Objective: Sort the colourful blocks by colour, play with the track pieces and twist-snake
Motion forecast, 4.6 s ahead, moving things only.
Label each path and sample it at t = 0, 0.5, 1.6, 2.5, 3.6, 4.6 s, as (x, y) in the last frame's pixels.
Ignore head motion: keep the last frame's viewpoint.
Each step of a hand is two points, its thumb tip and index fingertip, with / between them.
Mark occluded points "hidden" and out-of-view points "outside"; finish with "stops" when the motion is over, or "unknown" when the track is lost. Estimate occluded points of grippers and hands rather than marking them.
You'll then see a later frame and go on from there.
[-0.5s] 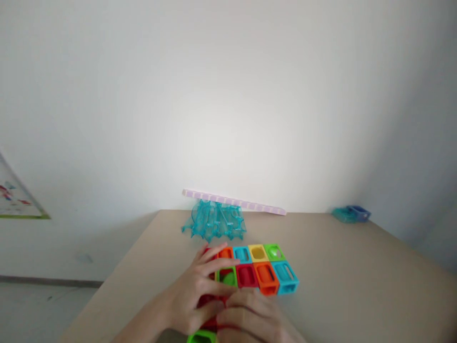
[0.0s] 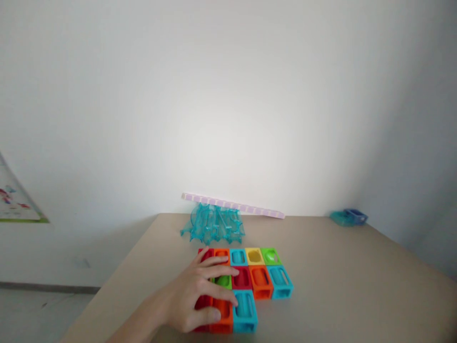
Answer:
grid of colourful blocks: (243, 273) (224, 269) (220, 272) (224, 271) (229, 280) (224, 286)
red cube block: (205, 254) (191, 246) (189, 248) (191, 251) (197, 254) (191, 257)
red cube block: (202, 310) (178, 296) (183, 294) (189, 307) (184, 304) (176, 311)
red cube block: (241, 278) (219, 272) (220, 271) (225, 269) (229, 274) (224, 281)
orange cube block: (221, 255) (206, 248) (205, 249) (208, 249) (212, 254) (208, 257)
orange cube block: (223, 314) (194, 301) (197, 302) (204, 301) (206, 303) (199, 311)
blue cube block: (245, 311) (216, 301) (219, 300) (226, 294) (230, 302) (223, 310)
green cube block: hidden (239, 317) (237, 306) (245, 293) (253, 304) (247, 312)
yellow cube block: hidden hidden hidden hidden (274, 306) (272, 315)
left hand: (223, 323)/(241, 306) (199, 303)/(211, 298) (203, 305)/(216, 300) outside/(222, 299) (193, 247)/(195, 238) (195, 254)/(196, 256)

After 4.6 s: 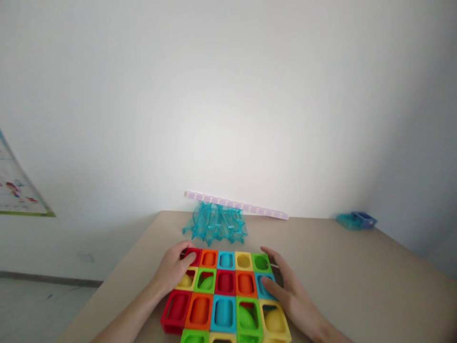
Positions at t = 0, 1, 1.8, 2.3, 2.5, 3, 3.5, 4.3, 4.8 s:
grid of colourful blocks: (226, 289) (224, 292) (225, 289) (223, 298) (221, 298) (222, 301) (220, 303) (201, 307) (203, 298)
red cube block: (192, 257) (190, 263) (189, 263) (191, 267) (193, 265) (191, 269) (191, 269) (188, 268) (190, 263)
red cube block: (176, 312) (172, 320) (174, 312) (170, 329) (170, 329) (171, 332) (170, 324) stops
red cube block: (226, 283) (224, 292) (224, 291) (223, 296) (222, 293) (223, 297) (219, 297) stops
orange cube block: (209, 258) (207, 266) (206, 265) (206, 270) (207, 263) (205, 271) stops
orange cube block: (199, 313) (198, 320) (198, 314) (197, 330) (197, 329) (198, 332) (196, 323) stops
blue cube block: (224, 313) (223, 320) (223, 313) (222, 330) (222, 329) (223, 332) (218, 323) stops
green cube block: (248, 316) (248, 321) (247, 314) (249, 331) (250, 329) (251, 332) (246, 323) stops
yellow cube block: (275, 321) (274, 321) (272, 315) (277, 331) (277, 330) (278, 332) (272, 329) stops
left hand: (196, 254)/(197, 256) (206, 264)/(204, 266) (199, 252)/(202, 255) (208, 268)/(206, 264) (205, 269)/(201, 269) (206, 267)/(205, 271) (194, 256)/(196, 270) (191, 254)/(189, 265) (187, 240)/(190, 257)
right hand: (263, 274)/(261, 250) (259, 268)/(254, 258) (259, 269)/(252, 259) (256, 267)/(249, 260) (255, 268)/(249, 258) (255, 267)/(248, 259) (237, 263)/(231, 257) (199, 283)/(197, 258) (202, 282)/(197, 269)

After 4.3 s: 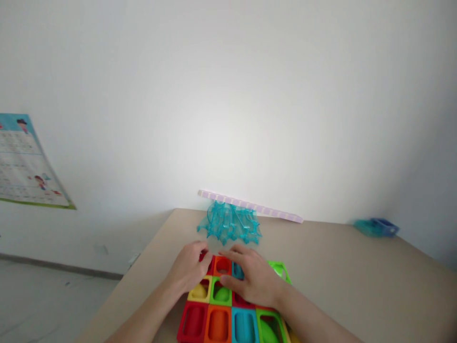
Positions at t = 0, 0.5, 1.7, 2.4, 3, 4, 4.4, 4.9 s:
grid of colourful blocks: (233, 303) (233, 294) (228, 293) (248, 293) stops
red cube block: (208, 265) (211, 259) (218, 247) (216, 245) (215, 247) (212, 256) (211, 257) (207, 253)
red cube block: (193, 323) (193, 323) (193, 323) (185, 320) (241, 236) (233, 246) (231, 251) (226, 244)
left hand: (211, 251)/(209, 261) (208, 238)/(210, 254) (221, 253)/(220, 244) (220, 246)/(217, 244) (221, 254)/(219, 239) (225, 266)/(222, 236) (226, 269)/(225, 244) (220, 256)/(215, 242)
right hand: (223, 280)/(218, 256) (225, 279)/(218, 266) (228, 270)/(225, 245) (183, 318)/(187, 320) (244, 226)/(237, 231) (236, 253)/(235, 228) (241, 261)/(234, 238) (246, 265)/(248, 264)

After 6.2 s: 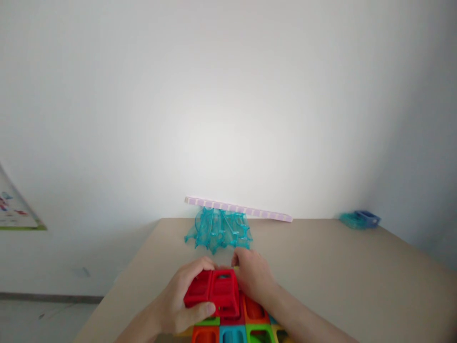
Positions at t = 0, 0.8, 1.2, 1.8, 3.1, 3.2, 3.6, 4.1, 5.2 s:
grid of colourful blocks: (241, 328) (236, 324) (233, 322) stops
red cube block: (199, 290) (188, 283) (191, 283) (181, 273) (175, 270) (174, 265) (181, 268) (184, 267) (189, 269)
red cube block: (225, 292) (212, 278) (215, 279) (202, 262) (196, 262) (195, 263) (202, 262) (207, 260) (214, 265)
red cube block: (234, 318) (231, 314) hidden hidden (222, 255) (221, 256) (226, 254) (230, 256) (235, 261)
left hand: (216, 308)/(220, 282) (205, 286)/(208, 271) (208, 286)/(208, 273) (196, 268)/(199, 258) (195, 272)/(194, 251) (191, 264)/(193, 248) (189, 272)/(197, 243) (204, 276)/(194, 253) (205, 278)/(194, 250)
right hand: (226, 263)/(234, 267) (229, 299)/(233, 299) unknown

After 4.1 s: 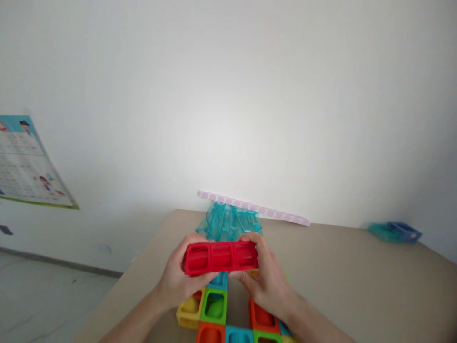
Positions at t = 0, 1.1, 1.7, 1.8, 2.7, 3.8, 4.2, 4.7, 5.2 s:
red cube block: (198, 259) (201, 262) (296, 255) (298, 257) (325, 267) (357, 290) stops
red cube block: (222, 256) (227, 261) (316, 261) (318, 262) (354, 271) (388, 297) stops
red cube block: (246, 255) (251, 261) (339, 269) (339, 268) (388, 284) (421, 304) stops
left hand: (216, 270)/(207, 247) (216, 273)/(207, 243) (209, 255)/(206, 234) (209, 255)/(207, 237) (209, 257)/(209, 238) (204, 264)/(211, 261) (213, 279)/(219, 281) (204, 254)/(210, 264) (207, 249)/(201, 266)
right hand: (232, 270)/(241, 244) (231, 272)/(237, 246) (324, 268)/(321, 248) (318, 268)/(313, 242) (320, 265)/(322, 260) (281, 288)/(262, 263) (297, 326)/(284, 299) (265, 284)/(254, 267) (218, 302)/(208, 273)

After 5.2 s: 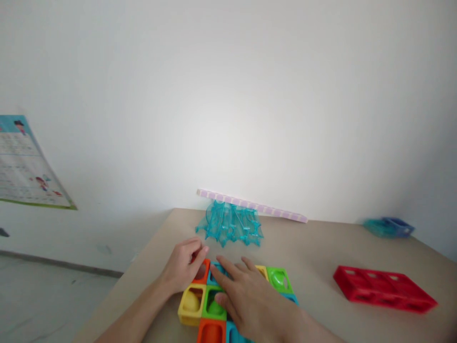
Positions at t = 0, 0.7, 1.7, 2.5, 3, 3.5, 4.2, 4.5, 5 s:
orange cube block: (202, 272) (207, 264) (212, 279) (209, 271) (208, 271) (205, 262) (204, 258) (207, 256) (203, 265)
orange cube block: (212, 332) (212, 332) (212, 332) (201, 338) outside (206, 315) (227, 257) (230, 263) (226, 267)
left hand: (207, 246)/(201, 263) (186, 245)/(197, 256) (218, 276)/(220, 267) (214, 260)/(218, 261) (215, 261)/(217, 261) (204, 247)/(210, 251) (221, 282)/(215, 246) (219, 272)/(214, 239) (213, 264)/(218, 247)
right hand: (218, 296)/(208, 270) (216, 294)/(212, 270) (285, 311)/(275, 277) outside outside (218, 305)/(221, 303) (233, 248)/(230, 253) (234, 254)/(227, 249) (238, 257)/(228, 245)

